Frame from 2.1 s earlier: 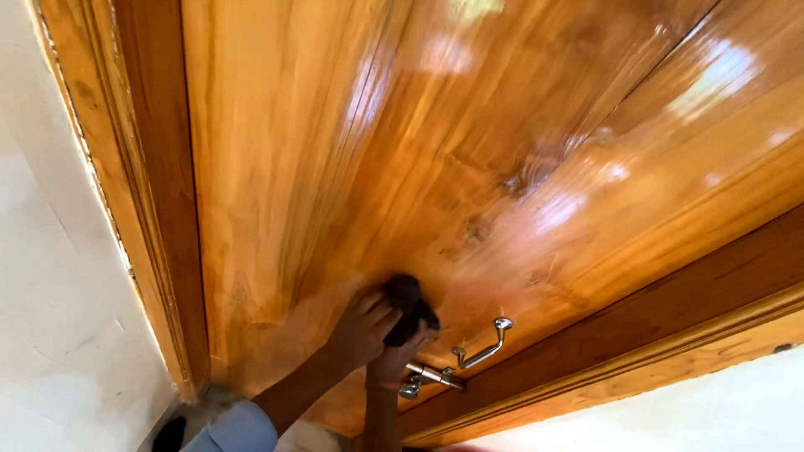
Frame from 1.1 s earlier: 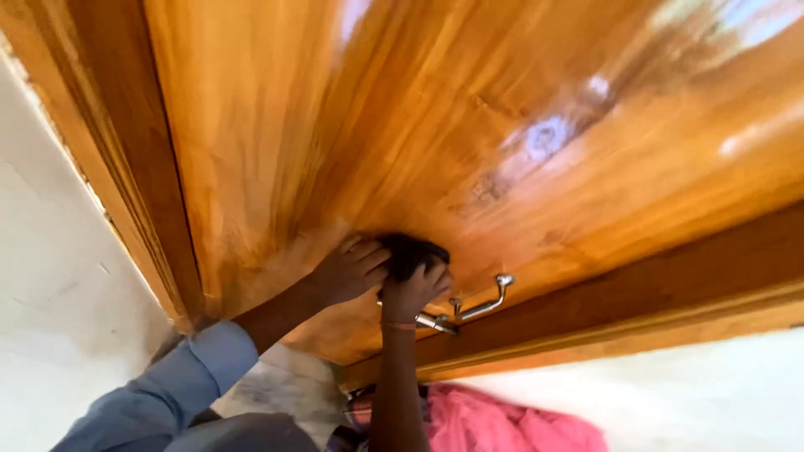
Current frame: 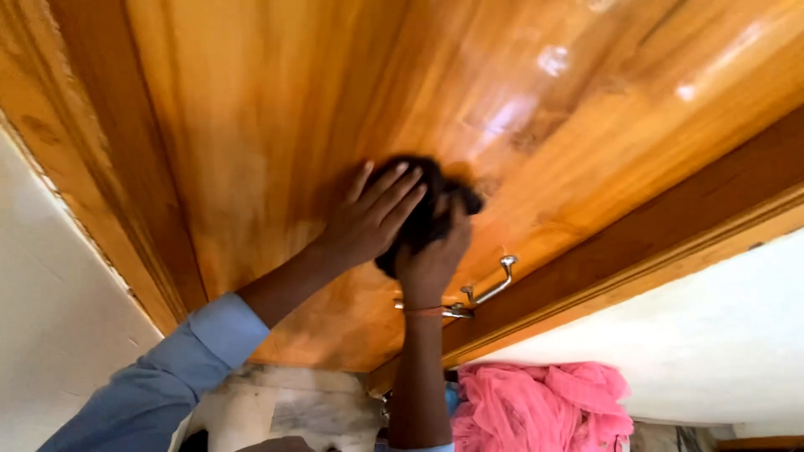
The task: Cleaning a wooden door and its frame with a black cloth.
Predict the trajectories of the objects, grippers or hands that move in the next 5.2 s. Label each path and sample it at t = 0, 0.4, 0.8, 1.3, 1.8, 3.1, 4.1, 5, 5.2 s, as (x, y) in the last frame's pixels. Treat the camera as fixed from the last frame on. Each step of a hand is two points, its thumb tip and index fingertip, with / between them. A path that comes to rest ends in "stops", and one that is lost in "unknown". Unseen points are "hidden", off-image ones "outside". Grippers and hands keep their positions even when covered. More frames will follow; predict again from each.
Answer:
black cloth: (421, 207) (457, 267) (543, 247) (504, 276) (622, 227) (524, 286) (446, 298) (443, 306) (475, 281)
left hand: (402, 223)/(417, 192) (442, 294)/(447, 259) (522, 265)/(521, 232) (478, 287)/(492, 265) (580, 238)/(609, 213) (509, 288)/(517, 277) (434, 302)/(439, 290) (435, 304)/(446, 294) (465, 278)/(481, 265)
right hand: (409, 232)/(443, 202) (452, 287)/(467, 265) (535, 268)/(572, 234) (509, 286)/(513, 272) (620, 232)/(634, 224) (514, 291)/(528, 270) (445, 297)/(454, 290) (424, 301)/(433, 292) (441, 288)/(455, 276)

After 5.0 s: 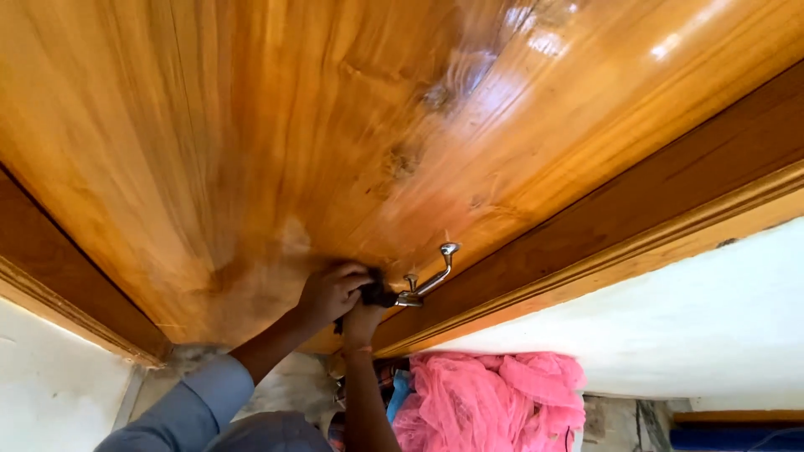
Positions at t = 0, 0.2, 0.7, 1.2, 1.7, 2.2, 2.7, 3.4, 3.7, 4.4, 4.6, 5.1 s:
black cloth: (374, 291) (400, 265) (330, 279) (344, 209) (256, 254) (175, 204) (38, 169) outside outside outside outside outside
left hand: (360, 290)/(372, 279) (381, 263)/(397, 248) (315, 286)/(322, 273) (311, 228)/(319, 201) (218, 249)/(234, 234) (150, 232)/(131, 220) (39, 197)/outside outside outside outside outside outside
right hand: (358, 283)/(369, 274) (367, 272)/(385, 258) (316, 281)/(339, 264) (341, 224)/(361, 197) (275, 258)/(273, 235) (192, 186)/(203, 197) (28, 204)/(48, 158) outside outside outside outside outside

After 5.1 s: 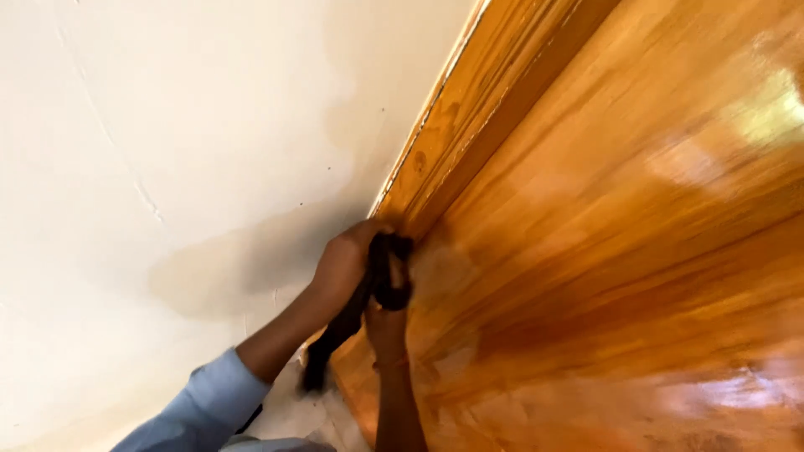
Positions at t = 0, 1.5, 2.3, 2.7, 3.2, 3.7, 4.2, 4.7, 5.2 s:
black cloth: (379, 276) (378, 262) (396, 227) (431, 177) (445, 167) (395, 244) (424, 192) (428, 200) (398, 235)
left hand: (371, 248)/(382, 229) (368, 271)/(376, 245) (371, 252)/(398, 221) (400, 173)/(423, 146) (425, 184)/(441, 155) (389, 247)/(395, 231) (405, 201)/(410, 177) (383, 230)/(377, 201) (382, 223)/(388, 200)
right hand: (367, 284)/(385, 257) (379, 267)/(400, 241) (407, 227)/(412, 209) (395, 211)/(422, 177) (434, 193)/(448, 179) (393, 253)/(404, 240) (413, 203)/(439, 181) (428, 209)/(442, 183) (395, 243)/(407, 239)

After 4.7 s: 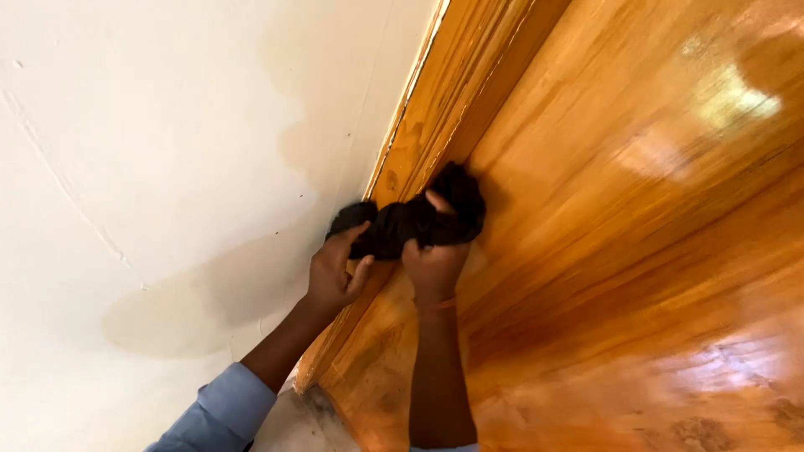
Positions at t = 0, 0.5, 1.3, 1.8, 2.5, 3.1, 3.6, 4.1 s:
black cloth: (415, 218) (388, 254) (404, 216) (416, 208) (424, 234) (403, 248) (421, 238) (501, 247)
left hand: (372, 253)/(364, 224) (371, 244)/(375, 221) (380, 199)/(403, 175) (384, 201)/(403, 177) (409, 273)/(425, 232) (394, 263)/(407, 249) (424, 257)/(422, 236) (476, 248)/(481, 232)
right hand: (416, 227)/(427, 200) (386, 262)/(397, 257) (423, 268)/(434, 262) (384, 244)/(394, 237) (396, 254)/(436, 218) (401, 258)/(417, 240) (426, 258)/(439, 245) (520, 263)/(538, 242)

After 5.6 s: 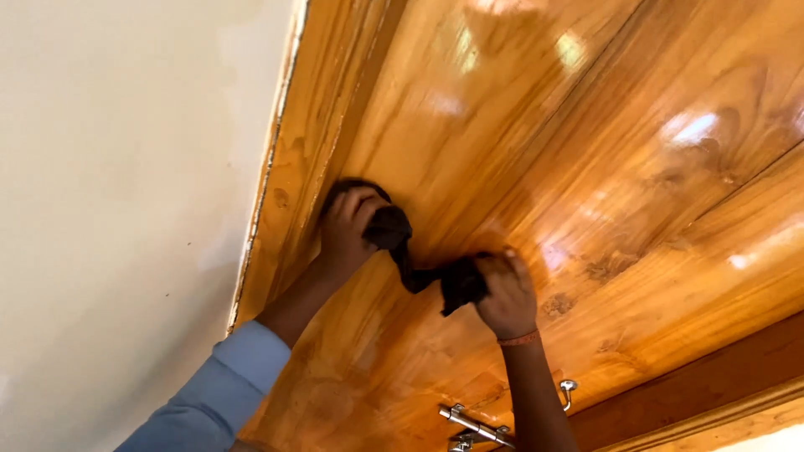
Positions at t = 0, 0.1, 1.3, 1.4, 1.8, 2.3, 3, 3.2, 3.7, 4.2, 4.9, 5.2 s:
black cloth: (408, 257) (413, 258) (356, 275) (360, 271) (405, 280) (384, 267) (403, 278) (458, 263) (447, 322) (462, 313) (502, 290) (472, 334)
left hand: (382, 236)/(384, 206) (390, 237)/(390, 207) (339, 291)/(344, 258) (340, 284)/(348, 250) (390, 289)/(401, 266) (369, 285)/(371, 259) (376, 283)/(386, 258) (435, 269)/(447, 245) (424, 327)/(435, 306) (436, 320)/(447, 297) (469, 297)/(484, 269) (445, 338)/(454, 317)
right hand: (469, 278)/(475, 280) (476, 273)/(484, 268) (367, 289)/(373, 283) (365, 299)/(372, 277) (409, 297)/(417, 289) (402, 286)/(408, 298) (413, 298)/(419, 305) (462, 284)/(474, 280) (464, 342)/(471, 337) (457, 316)/(474, 313) (493, 294)/(514, 286) (470, 341)/(487, 334)

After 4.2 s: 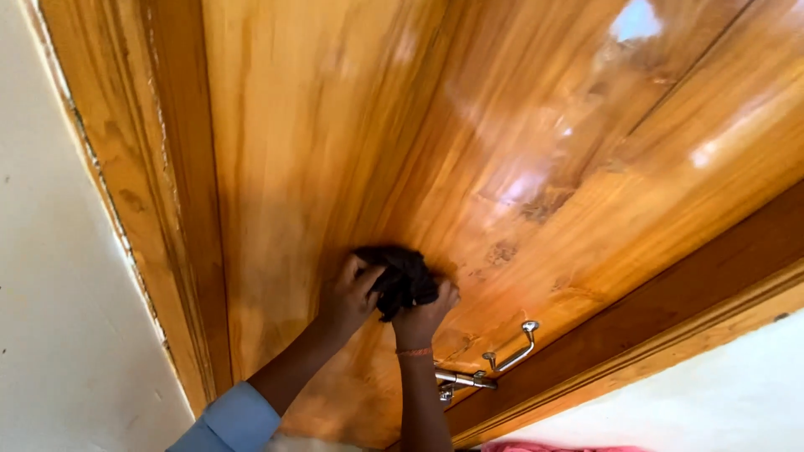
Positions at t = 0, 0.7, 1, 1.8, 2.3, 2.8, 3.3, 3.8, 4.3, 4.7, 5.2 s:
black cloth: (401, 279) (432, 249) (416, 297) (455, 337) (513, 296) (538, 313) (502, 302) (563, 259) (525, 319) (556, 306) (582, 287)
left hand: (376, 291)/(381, 266) (400, 262)/(407, 231) (390, 307)/(394, 285) (451, 340)/(438, 320) (504, 298)/(514, 291) (516, 329)/(514, 299) (490, 316)/(497, 297) (535, 267)/(549, 249) (511, 323)/(517, 314) (534, 315)/(543, 308) (561, 299)/(574, 287)
right hand: (396, 283)/(413, 277) (424, 255)/(444, 242) (417, 304)/(432, 294) (454, 360)/(462, 337) (502, 302)/(518, 304) (525, 328)/(555, 307) (507, 308)/(515, 297) (570, 281)/(576, 269) (522, 330)/(528, 319) (544, 312)/(557, 308) (568, 304)/(586, 291)

